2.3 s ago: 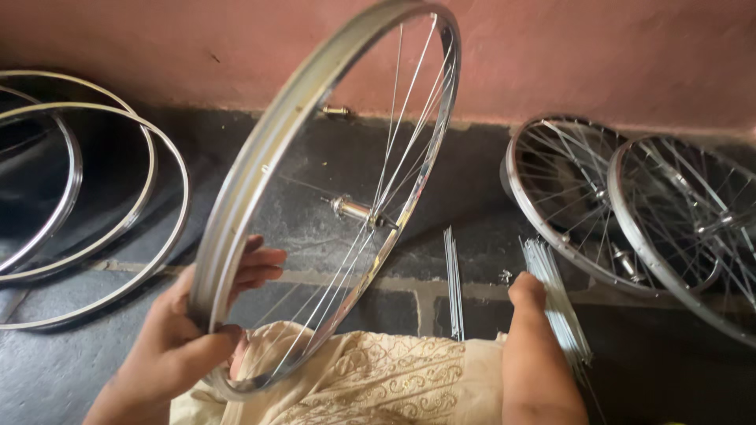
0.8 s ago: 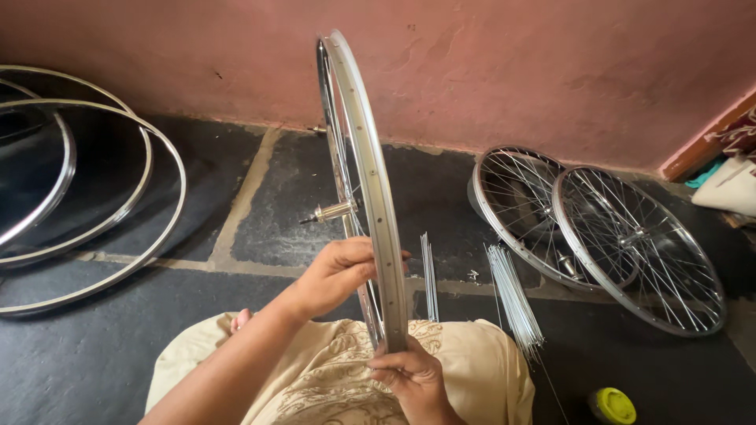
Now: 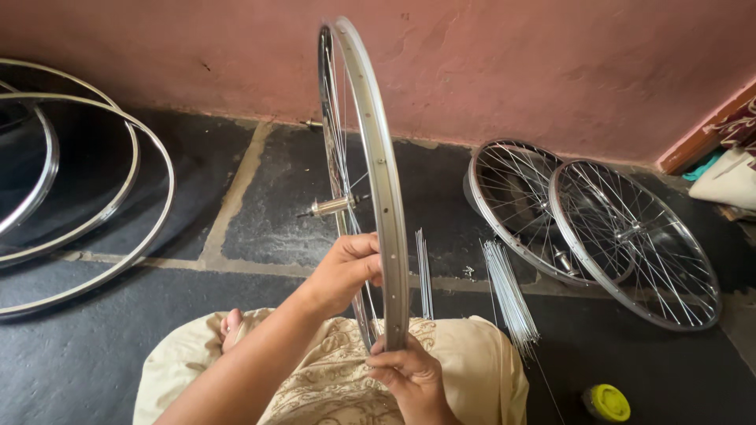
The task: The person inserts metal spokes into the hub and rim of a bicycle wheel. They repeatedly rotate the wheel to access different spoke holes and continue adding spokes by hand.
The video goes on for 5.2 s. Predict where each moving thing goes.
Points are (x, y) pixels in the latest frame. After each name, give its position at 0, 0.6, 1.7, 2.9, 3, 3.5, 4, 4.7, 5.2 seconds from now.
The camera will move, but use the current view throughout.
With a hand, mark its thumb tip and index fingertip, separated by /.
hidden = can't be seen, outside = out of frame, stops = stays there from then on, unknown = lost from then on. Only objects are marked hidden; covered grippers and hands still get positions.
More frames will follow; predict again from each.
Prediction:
left hand: (386, 260)/(393, 267) (401, 254)/(407, 254) (394, 261)/(405, 256) (403, 265)/(416, 261) (398, 262)/(416, 260) (391, 263)/(408, 266) (392, 261)/(405, 267) stops
right hand: (371, 377)/(372, 368) (453, 305)/(450, 287) (403, 283)/(400, 265) (415, 293)/(411, 266) (415, 293)/(409, 266) (410, 349)/(424, 304) (411, 326)/(401, 295) (410, 330)/(398, 299) (399, 353)/(388, 313)

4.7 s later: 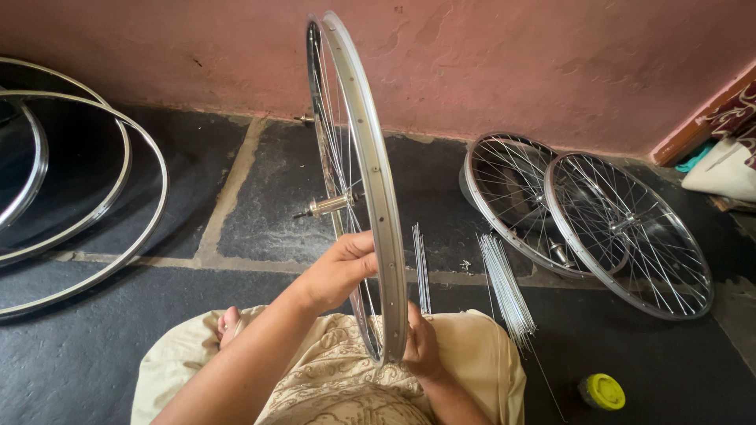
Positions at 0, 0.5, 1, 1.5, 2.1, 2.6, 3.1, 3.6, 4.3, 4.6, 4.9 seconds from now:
partly spoked silver bicycle wheel: (357, 194) (357, 194) (359, 193) (358, 192) (323, 174) (331, 181) (333, 183) (327, 178) (343, 187) (346, 189) (332, 187)
left hand: (387, 258)/(402, 259) (385, 256)/(398, 263) (386, 257)/(400, 262) (367, 273)/(380, 225) (221, 243)/(244, 188) (227, 266)/(251, 214) (237, 272)/(266, 216) (252, 270)/(275, 219) (280, 296)/(300, 244) (283, 302)/(306, 255) (274, 301)/(280, 261)
right hand: (408, 324)/(396, 294) (397, 347)/(385, 308) (384, 339)/(382, 315) (376, 350)/(372, 325) (374, 263)/(375, 248) (393, 162)/(417, 150) (393, 173)/(400, 164) (342, 198)/(330, 177) (337, 190)/(337, 182) (350, 187)/(361, 192) (335, 188)/(330, 178)

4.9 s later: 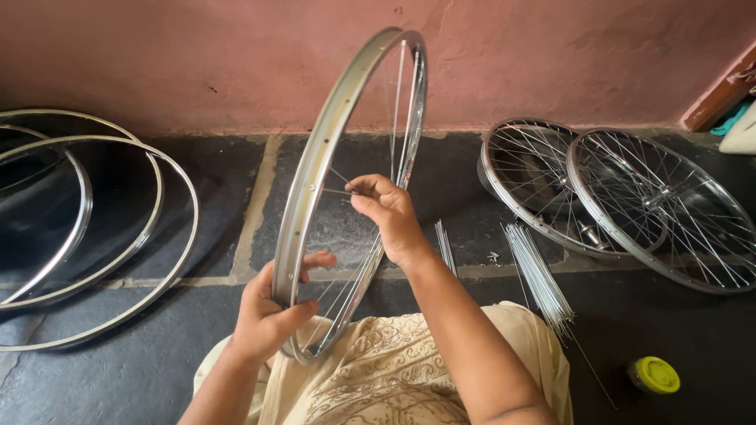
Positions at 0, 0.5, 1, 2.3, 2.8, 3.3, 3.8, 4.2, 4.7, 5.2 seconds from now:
partly spoked silver bicycle wheel: (352, 195) (358, 201) (357, 209) (337, 211) (302, 202) (318, 198) (344, 191) (373, 199) stops
left hand: (310, 310)/(310, 271) (330, 311)/(309, 264) (348, 243)/(331, 194) (296, 308)/(296, 242) (258, 325)/(247, 251) (269, 324)/(262, 251) (354, 282)/(340, 234) (396, 286)/(409, 255) (414, 253)/(416, 254) (409, 251)/(415, 253)
right hand: (355, 195)/(350, 186) (341, 232)/(339, 229) (343, 252)/(340, 247) (420, 239)/(425, 228) (492, 269)/(488, 260) (478, 277)/(478, 269) (426, 301)/(418, 304) (382, 385)/(383, 371) (393, 375)/(394, 364) (411, 365)/(412, 354)

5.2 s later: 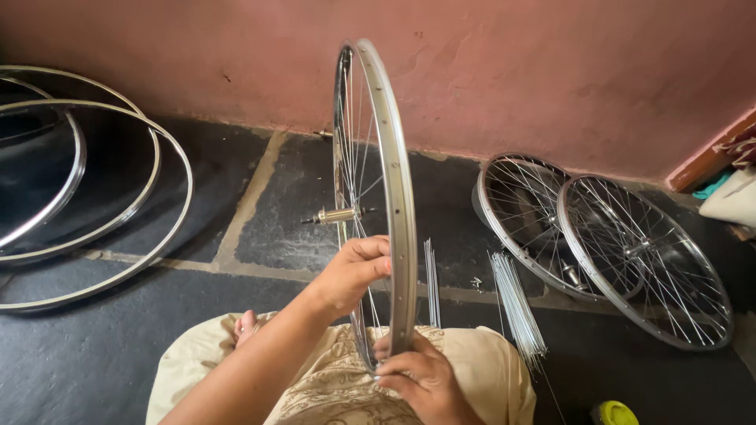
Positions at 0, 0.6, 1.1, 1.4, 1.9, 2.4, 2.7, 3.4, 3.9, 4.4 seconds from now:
left hand: (396, 263)/(401, 266) (394, 257)/(405, 251) (398, 256)/(408, 250) (404, 252)/(414, 248) (404, 254)/(416, 250) (402, 257)/(412, 253) (401, 256)/(412, 249) (404, 258)/(419, 251) (404, 259)/(419, 261) (398, 262)/(412, 265)
right hand: (380, 378)/(383, 366) (420, 273)/(418, 256) (411, 264)/(410, 250) (416, 264)/(416, 251) (414, 262)/(416, 253) (413, 267)/(414, 255) (413, 265)/(414, 254) (417, 281)/(415, 259) (417, 316)/(431, 283) (410, 320)/(391, 318)

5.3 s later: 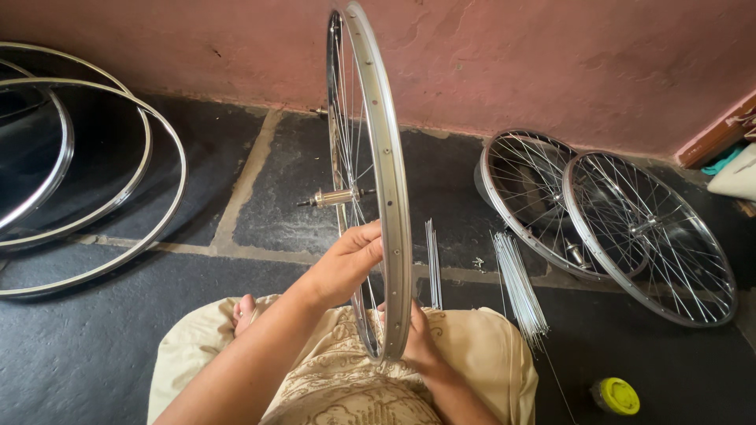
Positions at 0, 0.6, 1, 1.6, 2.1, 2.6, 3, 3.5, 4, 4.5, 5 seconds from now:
partly spoked silver bicycle wheel: (366, 189) (367, 188) (366, 194) (363, 196) (364, 192) (287, 170) (277, 171) (295, 183) (351, 200) (347, 231) (349, 230)
left hand: (390, 243)/(406, 249) (387, 248)/(399, 244) (389, 244)/(406, 245) (388, 244)/(400, 247) (406, 278)/(376, 216) (238, 225)/(232, 160) (233, 231)/(226, 171) (253, 265)/(240, 200) (284, 239)/(264, 207) (282, 285)/(281, 280) (280, 273)/(277, 274)
right hand: (389, 312)/(386, 304) (375, 320)/(376, 303) (375, 324)/(373, 306) (372, 323)/(374, 308) (369, 331)/(369, 312) (371, 329)/(368, 310) (345, 295)/(347, 294) (340, 277)/(338, 287) (445, 247)/(448, 250) (442, 248)/(453, 248) (437, 251)/(438, 263)

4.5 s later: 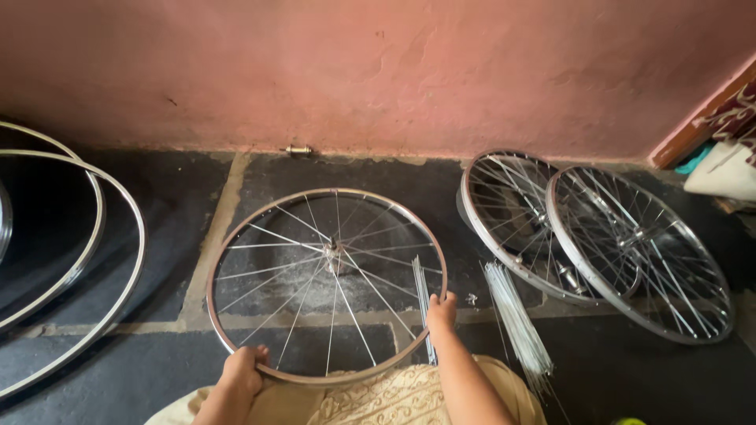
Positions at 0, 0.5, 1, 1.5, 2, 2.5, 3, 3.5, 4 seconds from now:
partly spoked silver bicycle wheel: (331, 274) (333, 273) (332, 278) (336, 273) (337, 244) (341, 267) (340, 254) (343, 266) (339, 251)
left hand: (267, 343)/(265, 337) (263, 332)/(260, 332) (249, 325)/(231, 326) (247, 327)/(245, 333) (246, 318)/(236, 317) (233, 314)/(252, 329) (210, 312)/(242, 320) (223, 314)/(253, 327) (210, 307)/(241, 318)
right hand: (433, 280)/(444, 278) (428, 285)/(430, 297) (423, 295)/(424, 301) (436, 283)/(439, 298) (448, 271)/(449, 283) (441, 280)/(441, 296) (457, 266)/(449, 280) (456, 275)/(450, 293) (455, 266)/(448, 281)

